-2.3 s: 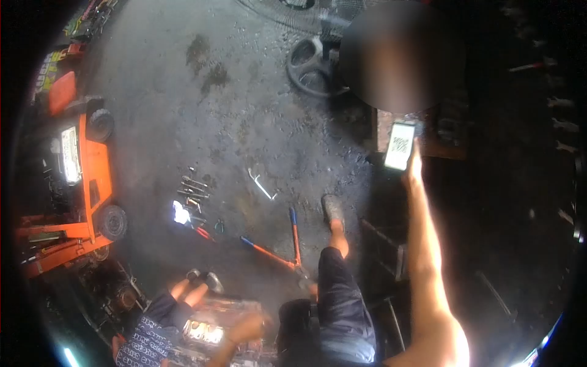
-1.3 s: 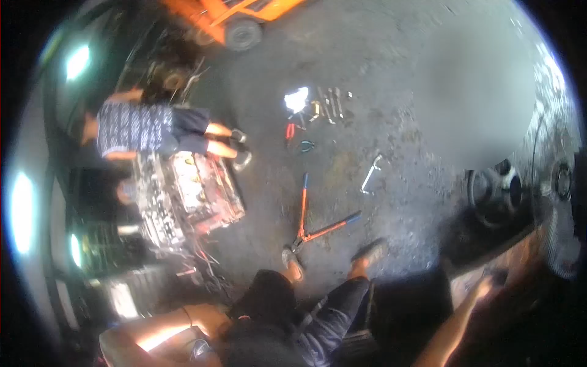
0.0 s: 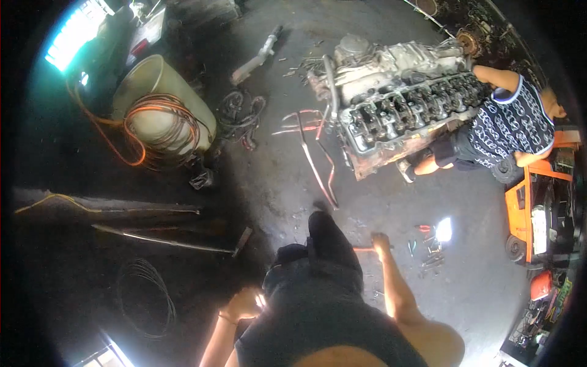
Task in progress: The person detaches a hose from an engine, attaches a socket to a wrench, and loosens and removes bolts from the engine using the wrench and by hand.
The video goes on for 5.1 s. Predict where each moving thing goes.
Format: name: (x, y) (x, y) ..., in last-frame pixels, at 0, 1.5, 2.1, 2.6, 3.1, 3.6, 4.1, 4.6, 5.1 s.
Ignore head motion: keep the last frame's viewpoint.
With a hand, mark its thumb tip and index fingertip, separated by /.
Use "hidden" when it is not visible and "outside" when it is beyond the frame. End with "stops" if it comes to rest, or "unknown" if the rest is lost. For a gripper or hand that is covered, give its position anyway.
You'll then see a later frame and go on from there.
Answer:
gray corrugated hose: (332, 90) (332, 90) (332, 90) (331, 88) (330, 87) (332, 88) (332, 80) (300, 54) (308, 34)
left hand: (261, 305)/(264, 296) (183, 102)/(190, 100) (239, 30)/(242, 30) (273, 4)/(276, 5) outside outside/(321, 0) (345, 11)/(347, 13) (317, 29)/(319, 33) (320, 55)/(321, 62)
right hand: (370, 237)/(372, 234) (294, 74)/(297, 76) (310, 60)/(310, 65) (336, 59)/(338, 61) (335, 59)/(331, 63) (333, 64)/(334, 67) (333, 56)/(333, 59) (286, 48)/(289, 44) (296, 32)/(297, 32)

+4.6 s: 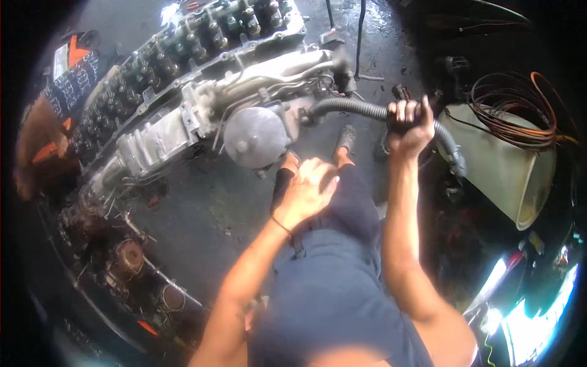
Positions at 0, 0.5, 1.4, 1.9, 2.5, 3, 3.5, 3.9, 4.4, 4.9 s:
gray corrugated hose: (383, 113) (360, 177) (343, 190) (321, 202) (355, 161) (343, 134) hidden hidden hidden hidden
left hand: (338, 185)/(333, 176) (334, 125)/(335, 100) (326, 129)/(321, 124) (326, 134)/(329, 123) (343, 148)/(349, 130) (306, 209)/(307, 197) (321, 136)/(321, 133) (300, 90)/(305, 78) (280, 138)/(286, 124) (305, 217)/(306, 215)
right hand: (429, 100)/(420, 117) (384, 179)/(380, 185) (338, 194)/(339, 191) (317, 198)/(322, 192) (377, 168)/(368, 160) (381, 148)/(363, 146) (330, 242)/(325, 241) (338, 261)/(334, 261) (352, 217)/(351, 218) (315, 176)/(318, 180)

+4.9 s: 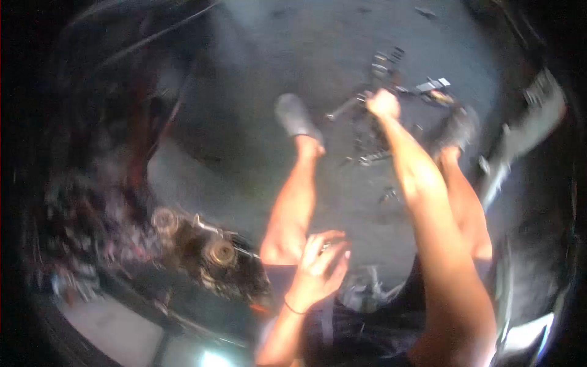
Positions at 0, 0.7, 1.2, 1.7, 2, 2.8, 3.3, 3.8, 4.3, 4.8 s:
long socket wrench handle: (377, 99) hidden hidden hidden hidden hidden hidden hidden hidden (231, 297)
short dark socket: hidden (312, 303) (186, 337) hidden hidden hidden hidden hidden hidden hidden
left hand: (344, 253)/(347, 246) (355, 340)/(360, 307) (165, 329)/(192, 338) (357, 192)/(348, 181) (207, 269)/(204, 260) (124, 273)/(121, 272) (122, 265)/(118, 267) (123, 255)/(117, 267) stops
right hand: (368, 95)/(379, 100) (378, 201)/(375, 176) (322, 331)/(333, 315) (338, 242)/(340, 212) (259, 307)/(269, 288) (174, 210)/(183, 202) (183, 231)/(193, 221) (188, 210)/(198, 196) (179, 213)/(190, 204) (256, 330)/(248, 312)

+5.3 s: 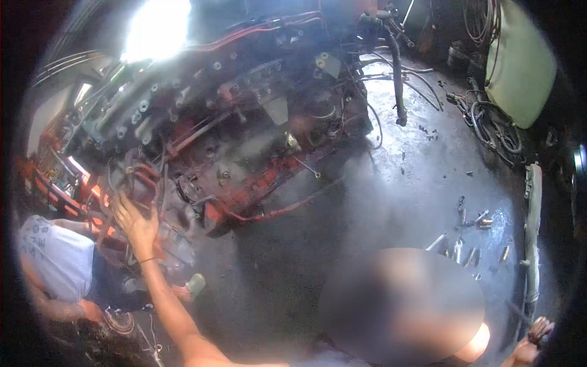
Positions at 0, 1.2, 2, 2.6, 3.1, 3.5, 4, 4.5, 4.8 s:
long socket wrench handle: (523, 317) hidden (481, 310) (486, 311) (487, 309) (486, 311) (486, 311) (478, 297) (470, 285)
socket with extension bar: hidden hidden (471, 260) (471, 260) (471, 260) (471, 260) (471, 260) (475, 223) (469, 216)
short dark socket: hidden (433, 242) (417, 271) (422, 265) (426, 260) (428, 256) (428, 256) hidden hidden
left hand: (150, 202)/(120, 189) (427, 245)/(426, 243) (422, 259)/(427, 257) (426, 265)/(432, 266) (453, 265)/(458, 263) (467, 252)/(475, 250) (472, 251)/(475, 252) (473, 234)/(471, 224) (462, 230)/(460, 234)

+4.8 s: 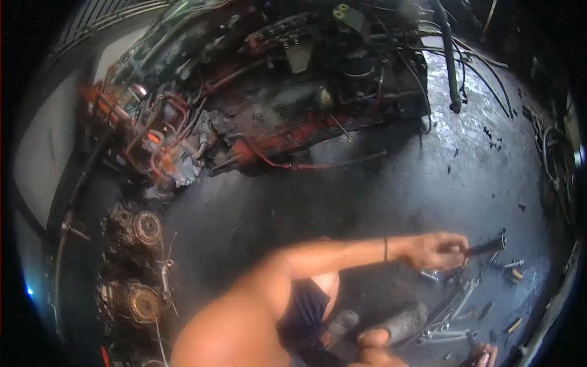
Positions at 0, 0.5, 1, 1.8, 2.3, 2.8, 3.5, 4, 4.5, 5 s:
long socket wrench handle: (440, 342) (424, 289) (354, 243) (280, 207) (234, 202) (300, 183) (361, 191) (374, 213) (373, 221) (357, 226)
socket with extension bar: (482, 248) (382, 272) (315, 234) (265, 207) hidden hidden (310, 147) (347, 191) (352, 192) (332, 187)
left hand: (462, 261)/(461, 266) (357, 274)/(375, 263) (304, 245)/(316, 230) (272, 224)/(276, 204) (232, 214)/(238, 211) (268, 194)/(267, 191) (336, 156)/(331, 158) (348, 185)/(352, 187) (348, 199)/(349, 196) (323, 200)/(327, 199)
right hand: (482, 342)/(482, 342) (423, 282)/(423, 278) (343, 244)/(362, 248) (277, 194)/(292, 205) (222, 195)/(241, 208) (305, 192)/(326, 191) (387, 219)/(393, 210) (395, 235)/(405, 234) (396, 241)/(406, 240) (379, 242)/(388, 238)

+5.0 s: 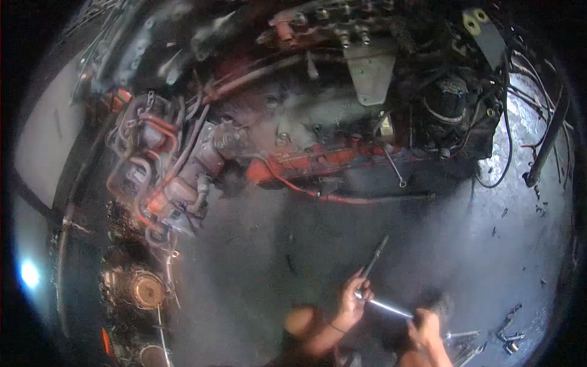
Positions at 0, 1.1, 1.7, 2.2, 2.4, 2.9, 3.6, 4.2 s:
long socket wrench handle: (392, 309) (404, 308) (389, 277) (357, 242) (349, 250) (350, 231) (354, 188) (364, 171)
socket with extension bar: (374, 260) (394, 241) (354, 182) (247, 132) (242, 136) (253, 121) (254, 91) (259, 78)
left hand: (361, 280)/(364, 273) (364, 281)/(368, 265) (326, 242)/(322, 241) (207, 225)/(211, 202) (207, 219)/(213, 192) (225, 179)/(232, 160) (251, 117)/(251, 113) (263, 106)/(261, 102)
right hand: (409, 323)/(418, 319) (423, 314)/(429, 303) (510, 226)/(505, 231) (443, 260)/(437, 216) (417, 267)/(414, 228) (409, 247)/(410, 244) (408, 214)/(407, 211) (403, 200)/(395, 189)

